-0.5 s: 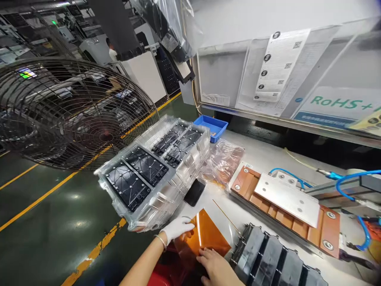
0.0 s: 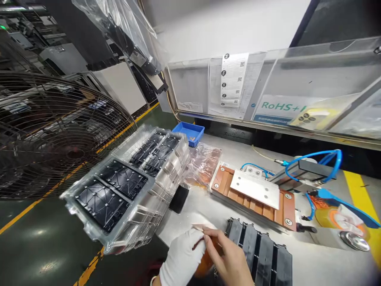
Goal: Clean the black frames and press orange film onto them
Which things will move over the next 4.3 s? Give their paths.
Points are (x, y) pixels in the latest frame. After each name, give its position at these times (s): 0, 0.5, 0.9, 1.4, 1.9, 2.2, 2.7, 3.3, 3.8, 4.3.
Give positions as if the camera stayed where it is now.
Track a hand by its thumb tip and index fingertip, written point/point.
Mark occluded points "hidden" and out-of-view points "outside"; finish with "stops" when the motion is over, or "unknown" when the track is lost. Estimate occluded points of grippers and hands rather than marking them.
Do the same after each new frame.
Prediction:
orange film sheet on clear backing: (204, 258) (213, 261) (201, 249) (200, 238) (199, 227) stops
orange film strip: hidden (214, 239) (256, 229) (287, 245) (258, 259) (255, 222) (252, 195) (251, 194) stops
left hand: (203, 239)/(209, 241) (216, 252)/(221, 252) (193, 232)/(188, 242) (191, 217)/(191, 209) (249, 231)/(248, 237) (238, 195)/(233, 201) (239, 178)/(233, 181) (238, 175)/(231, 177) stops
right hand: (206, 240)/(202, 235) (226, 240)/(221, 244) (290, 229)/(283, 226) (304, 233)/(297, 233) (264, 233)/(257, 238) (302, 229)/(289, 237) (281, 194)/(286, 206) (278, 191)/(282, 199) (277, 191)/(285, 202) (309, 222)/(305, 224)

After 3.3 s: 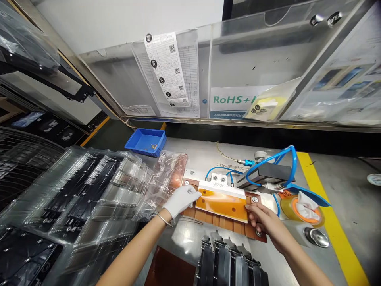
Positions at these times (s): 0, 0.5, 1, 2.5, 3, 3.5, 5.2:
black plastic frame: (206, 264) (206, 264) (206, 264) hidden hidden (221, 202) outside
right hand: (244, 205)/(249, 213) (242, 204)/(252, 214) (278, 233)/(274, 231) unknown

